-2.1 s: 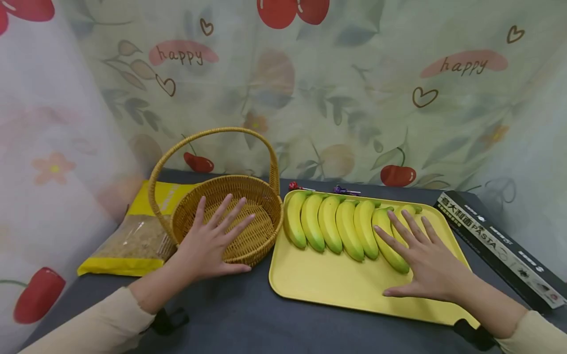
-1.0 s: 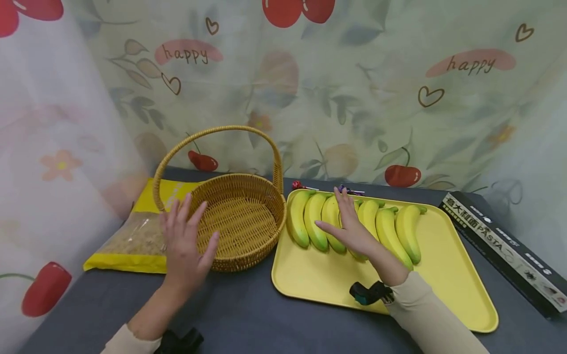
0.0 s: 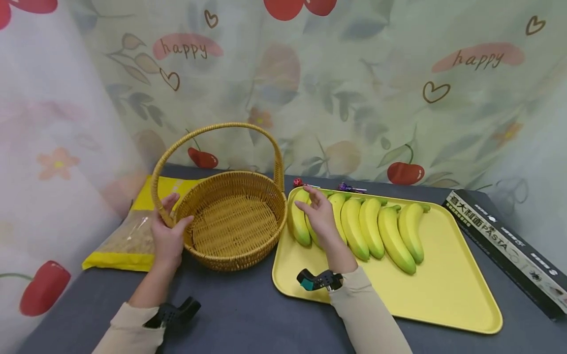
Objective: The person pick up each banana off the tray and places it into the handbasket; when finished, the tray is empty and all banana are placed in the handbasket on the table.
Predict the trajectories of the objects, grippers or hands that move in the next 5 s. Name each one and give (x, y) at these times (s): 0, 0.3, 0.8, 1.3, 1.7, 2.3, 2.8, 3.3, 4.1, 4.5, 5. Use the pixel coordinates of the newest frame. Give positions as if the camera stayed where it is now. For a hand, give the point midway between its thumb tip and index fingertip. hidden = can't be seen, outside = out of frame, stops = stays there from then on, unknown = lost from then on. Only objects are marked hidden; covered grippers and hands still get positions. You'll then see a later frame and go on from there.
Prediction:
yellow banana: (299, 218) (299, 218) (299, 218) (299, 218) (295, 214) (294, 213) (296, 209) (298, 205) (303, 208) (285, 212) (255, 208)
left hand: (189, 205) (191, 213) (190, 219) stops
right hand: (298, 194) (294, 196) (296, 199) (293, 207) (294, 209) (294, 210) (296, 208) (301, 207) (308, 216) (293, 221) (264, 214)

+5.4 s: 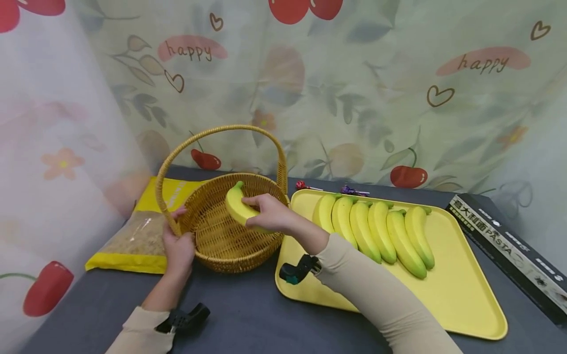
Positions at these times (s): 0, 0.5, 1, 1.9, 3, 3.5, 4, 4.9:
yellow banana: (237, 207) (228, 207) (217, 212) (211, 224) (201, 233) stops
right hand: (245, 210) (233, 205) (222, 210) (216, 222) (214, 234) (220, 220) (230, 208) (300, 198)

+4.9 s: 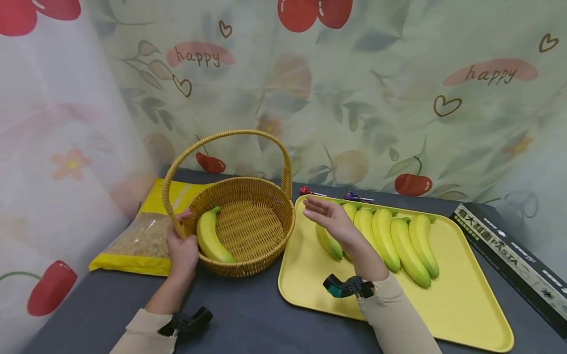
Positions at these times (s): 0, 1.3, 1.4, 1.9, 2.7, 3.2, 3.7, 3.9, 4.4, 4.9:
yellow banana: (326, 239) (321, 226) (320, 226) (316, 224) (308, 205) (294, 214) (279, 220) (265, 217) (238, 216) (231, 221)
right hand: (305, 204) (317, 215) (317, 216) (314, 218) (308, 209) (297, 217) (281, 222) (267, 221) (238, 216) (225, 215)

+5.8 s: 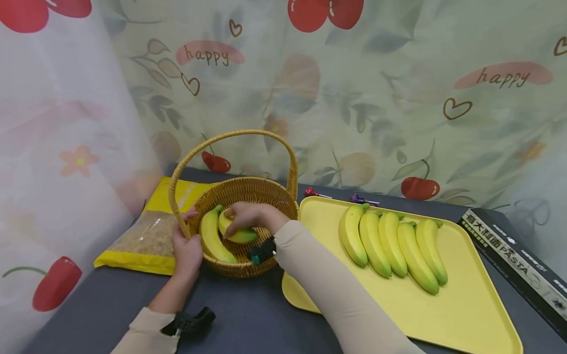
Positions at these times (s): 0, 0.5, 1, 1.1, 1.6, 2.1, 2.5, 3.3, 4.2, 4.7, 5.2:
right hand: (226, 223) (234, 224) (241, 228) (241, 226) (237, 215) (259, 212) (290, 213) (341, 205) (341, 218) (335, 221) (336, 222)

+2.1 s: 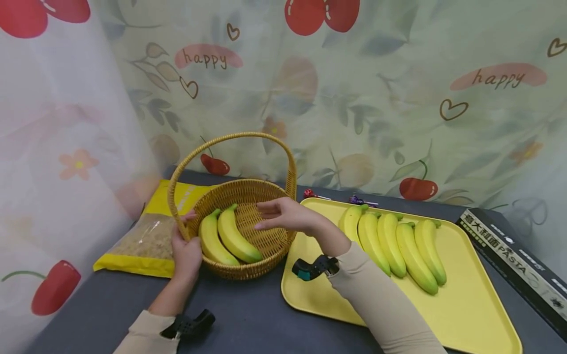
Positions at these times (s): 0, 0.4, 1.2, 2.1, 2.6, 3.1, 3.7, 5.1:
yellow banana: (349, 224) (349, 224) (349, 224) (345, 239) (338, 235) (337, 234) (336, 234) (331, 233)
right hand: (258, 214) (288, 215) (339, 206) (339, 219) (334, 222) (335, 223) (333, 224) (323, 231)

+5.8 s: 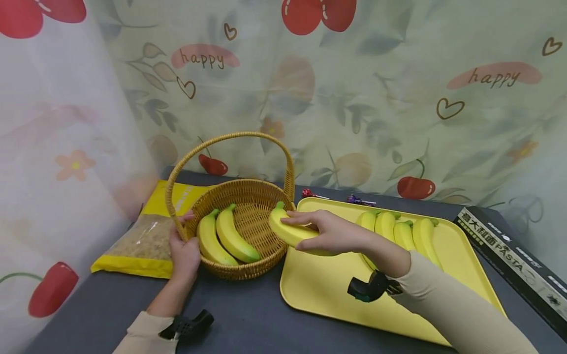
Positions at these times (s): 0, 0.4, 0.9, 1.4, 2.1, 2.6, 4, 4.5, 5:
yellow banana: (289, 231) (271, 226) (259, 219) (252, 215) (246, 221) (247, 228) (248, 233) stops
right hand: (289, 231) (266, 222) (249, 213) (243, 209) (241, 217) (242, 216) (249, 208) (273, 210) (316, 209)

